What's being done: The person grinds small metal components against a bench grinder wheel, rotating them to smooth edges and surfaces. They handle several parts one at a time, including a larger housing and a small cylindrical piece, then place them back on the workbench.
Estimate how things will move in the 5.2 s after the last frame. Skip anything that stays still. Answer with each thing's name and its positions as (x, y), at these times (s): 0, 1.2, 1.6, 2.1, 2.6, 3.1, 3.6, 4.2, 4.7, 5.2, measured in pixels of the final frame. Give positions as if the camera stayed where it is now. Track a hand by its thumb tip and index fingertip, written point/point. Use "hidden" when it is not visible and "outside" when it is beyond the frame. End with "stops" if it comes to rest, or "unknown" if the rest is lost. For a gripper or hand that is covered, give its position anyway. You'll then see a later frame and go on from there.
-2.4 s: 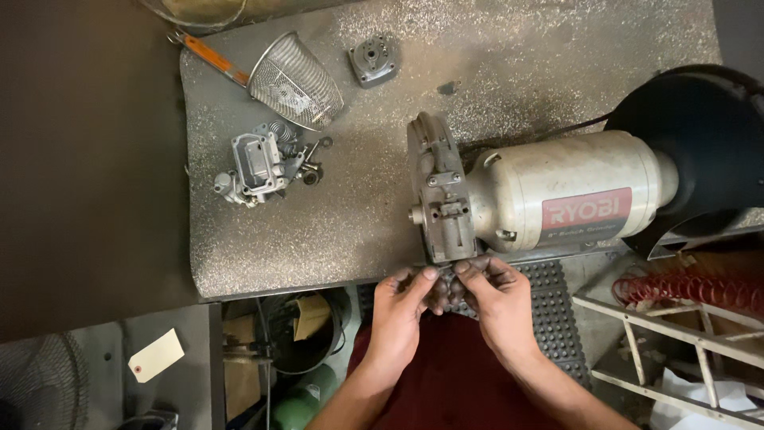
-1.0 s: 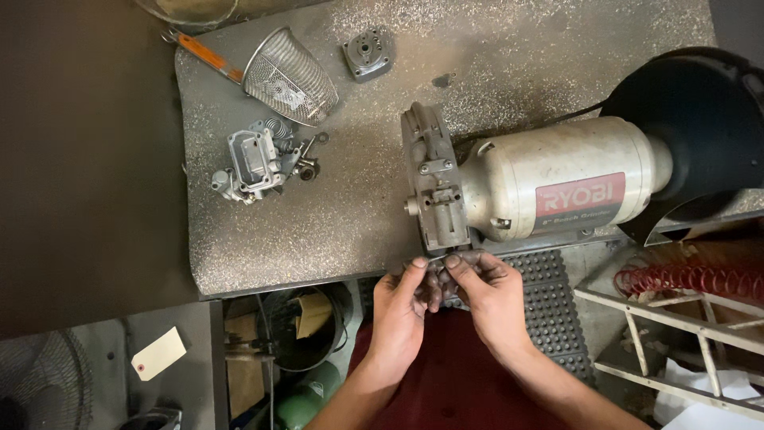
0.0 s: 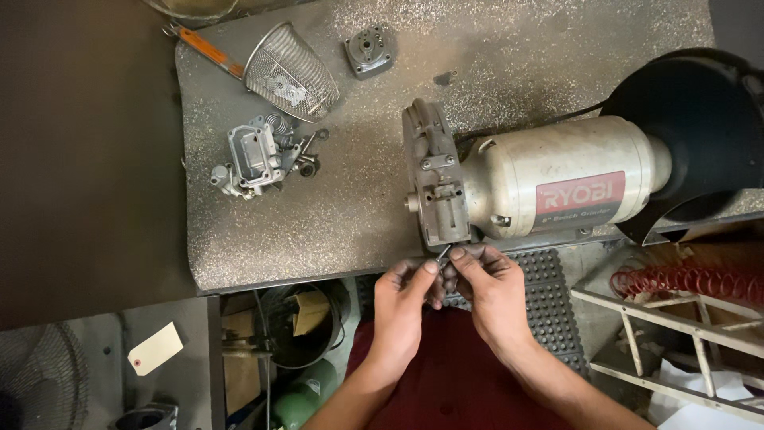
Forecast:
right hand: (453, 252)/(451, 268) (455, 258)/(459, 263) (454, 259)/(456, 265) (451, 262)/(456, 268) (452, 257)/(455, 266) (453, 255)/(458, 271) (452, 250)/(455, 273) (454, 249)/(459, 274) (455, 250)/(466, 278) (450, 247)/(450, 272)

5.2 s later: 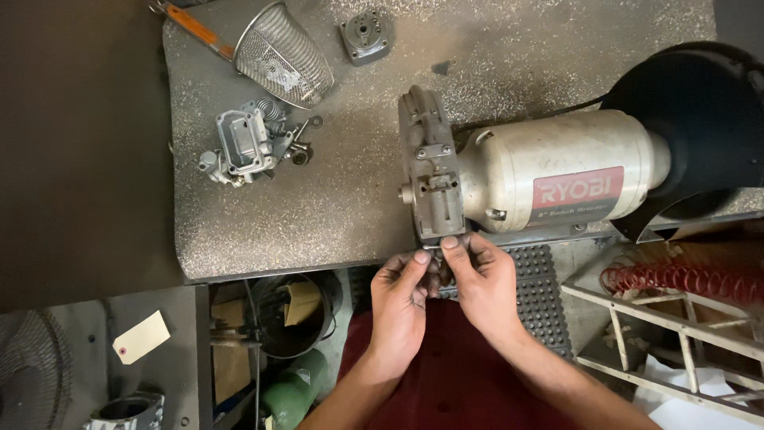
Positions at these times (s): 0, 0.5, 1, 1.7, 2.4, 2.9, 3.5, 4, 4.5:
left hand: (424, 255)/(427, 262) (428, 254)/(425, 268) (427, 253)/(424, 266) (433, 262)/(433, 256) (439, 254)/(436, 254) (443, 256)/(442, 262) (435, 259)/(435, 266) (431, 254)/(430, 263) (430, 251)/(428, 258)
right hand: (444, 239)/(443, 264) (450, 237)/(453, 268) (448, 240)/(449, 267) (451, 255)/(447, 258) (449, 249)/(446, 260) (448, 249)/(444, 261) (445, 247)/(440, 271) stops

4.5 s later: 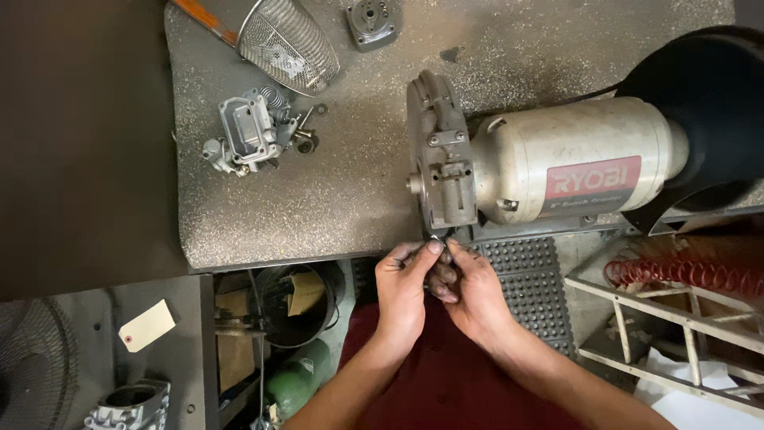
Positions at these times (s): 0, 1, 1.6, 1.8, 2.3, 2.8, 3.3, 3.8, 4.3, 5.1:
small metal bolt: (437, 239) (434, 241) (438, 242) (439, 242) (436, 261) (442, 241) stops
left hand: (439, 244)/(436, 251) (433, 248)/(435, 256) (438, 248)/(439, 254) (438, 252)/(439, 254) (427, 269)/(428, 260) (436, 250)/(433, 247) (433, 244)/(436, 255) (434, 244)/(438, 262) (438, 247)/(437, 256) (438, 252)/(436, 257)
right hand: (449, 240)/(446, 260) (446, 248)/(446, 267) (450, 244)/(451, 265) (451, 246)/(452, 261) (453, 258)/(454, 281) (443, 245)/(439, 248) (443, 241)/(440, 245) (447, 242)/(443, 242) (449, 238)/(444, 246) (452, 247)/(448, 250)

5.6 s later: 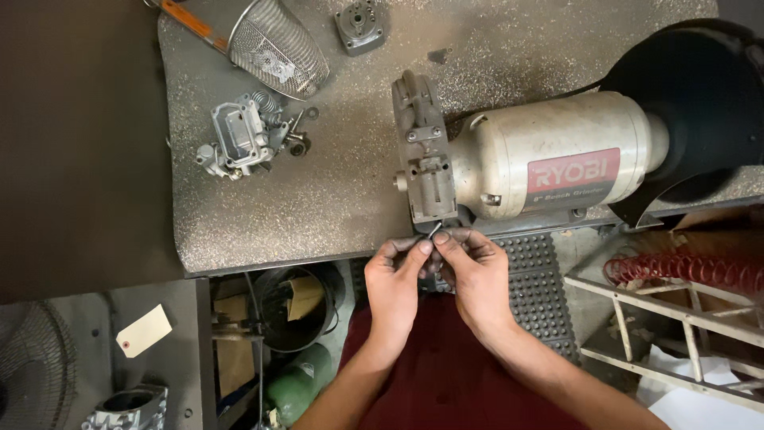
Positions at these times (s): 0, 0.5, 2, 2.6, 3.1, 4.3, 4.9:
small metal bolt: (434, 229) (434, 228) (424, 237) (424, 237) (421, 246) (264, 210) (191, 23)
left hand: (429, 243)/(426, 248) (428, 240)/(427, 249) (419, 238)/(421, 250) (419, 238)/(421, 248) (413, 252)/(416, 249) (249, 214)/(261, 199) (183, 31)/(189, 35)
right hand: (435, 234)/(432, 239) (436, 235)/(434, 240) (434, 241)/(432, 252) (429, 241)/(430, 249) (429, 259)/(437, 262) (267, 216)/(271, 214) (294, 214)/(309, 225)

